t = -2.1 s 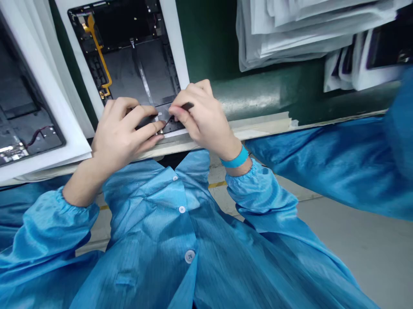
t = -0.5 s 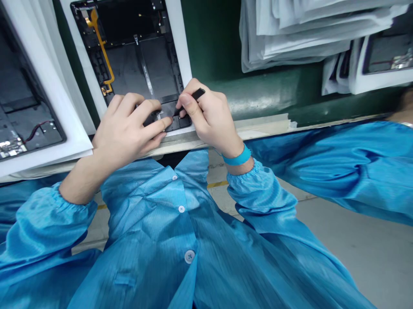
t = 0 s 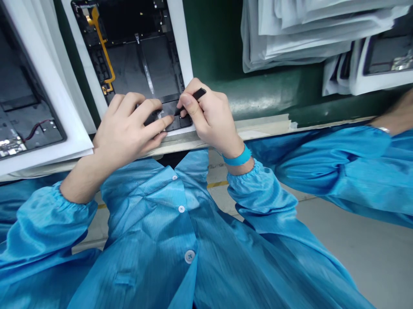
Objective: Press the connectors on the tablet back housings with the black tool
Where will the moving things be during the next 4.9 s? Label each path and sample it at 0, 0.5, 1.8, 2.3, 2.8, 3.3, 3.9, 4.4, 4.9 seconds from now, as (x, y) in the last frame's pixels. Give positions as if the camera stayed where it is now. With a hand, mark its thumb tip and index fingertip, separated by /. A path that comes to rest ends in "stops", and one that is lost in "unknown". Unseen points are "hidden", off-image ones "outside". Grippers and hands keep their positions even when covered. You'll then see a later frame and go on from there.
black pointed tool: (189, 103) (190, 101) (209, 91) (208, 92) (207, 90) (206, 91) (209, 93) (203, 89) (206, 92)
left hand: (163, 131)/(172, 121) (164, 131)/(174, 119) (169, 106)/(160, 111) (187, 92)/(172, 93) (159, 103)/(157, 106) (163, 103)/(158, 106) (164, 103)/(158, 106) (168, 103)/(156, 107) (167, 104)/(161, 110)
right hand: (179, 94)/(178, 112) (182, 94)/(179, 111) (173, 97)/(189, 114) (170, 89)/(189, 106) (200, 72)/(202, 100) (198, 76)/(203, 102) (212, 65)/(200, 98) (166, 92)/(183, 103) (198, 76)/(201, 100)

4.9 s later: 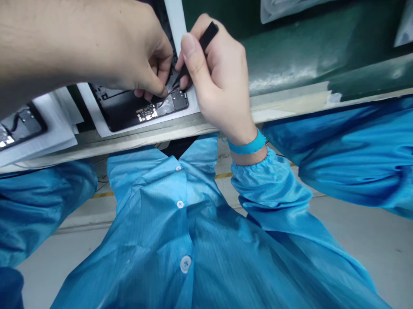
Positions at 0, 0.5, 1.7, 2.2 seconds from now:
black pointed tool: (194, 57) (196, 62) (185, 71) (184, 73)
left hand: (158, 84)/(151, 92) (154, 96)/(160, 96) (162, 122)/(168, 96) (161, 117)/(163, 94)
right hand: (179, 31)/(190, 70) (182, 39)/(190, 78) (169, 49)/(178, 84) (170, 61)/(175, 85)

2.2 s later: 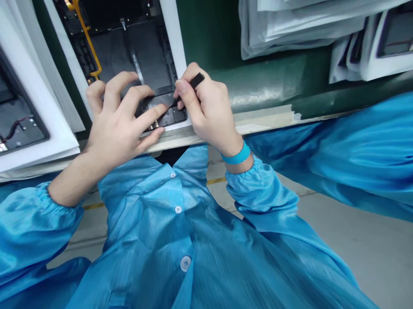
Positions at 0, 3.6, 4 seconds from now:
black pointed tool: (186, 92) (192, 112) (175, 175)
black tablet back housing on white sheet: (120, 45) hidden (120, 65)
right hand: (174, 82)/(177, 101) (181, 103)/(175, 123) (180, 161)/(167, 183)

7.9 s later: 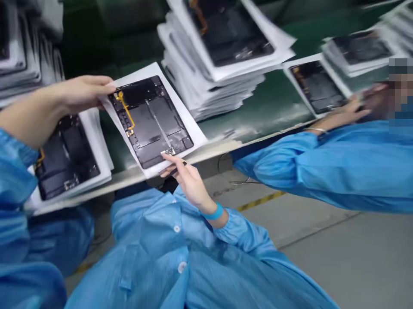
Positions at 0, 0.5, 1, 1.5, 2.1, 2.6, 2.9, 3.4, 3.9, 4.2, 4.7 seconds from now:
black pointed tool: (177, 168) (168, 178) (167, 147) (164, 150) (166, 149) (165, 151) (163, 153) stops
black tablet back housing on white sheet: (151, 121) (141, 133) stops
left hand: (114, 93)/(115, 97) (137, 143)/(136, 136) (153, 163)/(152, 165) (156, 161)/(155, 164) (156, 160)/(156, 164) (156, 161)/(154, 162) (150, 168)/(154, 166) stops
right hand: (179, 159)/(161, 156) (164, 166)/(154, 178) (163, 139)/(161, 150) (159, 144)/(160, 154) (159, 145)/(163, 153) (161, 146)/(162, 157) (159, 150)/(159, 159) stops

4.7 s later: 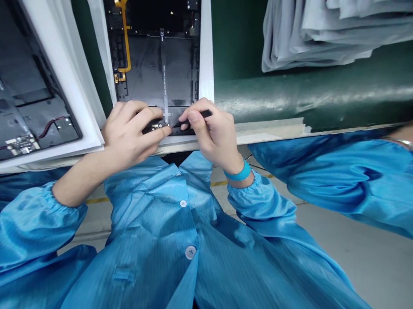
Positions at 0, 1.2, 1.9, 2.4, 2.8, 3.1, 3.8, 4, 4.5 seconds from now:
black pointed tool: (193, 118) (191, 112) (200, 111) (201, 110) (200, 110) (198, 111) (198, 110) (199, 111) (195, 108)
left hand: (161, 134)/(168, 128) (164, 135)/(170, 130) (163, 137)/(176, 130) (164, 136)/(176, 127) (162, 136)/(174, 127) stops
right hand: (190, 113)/(179, 124) (188, 108)/(179, 118) (192, 107)/(185, 121) (194, 103)/(185, 119) (191, 104)/(185, 119) (189, 104)/(182, 120) (188, 105)/(182, 121) (188, 106)/(181, 120) (184, 101)/(181, 118)

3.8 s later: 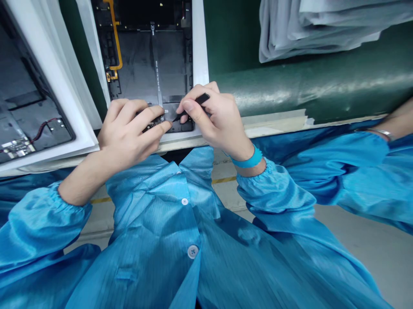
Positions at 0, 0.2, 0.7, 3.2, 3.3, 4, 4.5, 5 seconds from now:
black pointed tool: (192, 106) (193, 108) (189, 104) (196, 176) (185, 175) (151, 229) (131, 224) (226, 202)
right hand: (180, 101)/(177, 118) (180, 102)/(176, 118) (176, 98)/(176, 115) (199, 163)/(184, 177) (188, 162)/(173, 176) (147, 215)/(125, 206) (116, 221)/(110, 214) (260, 191)/(214, 194)

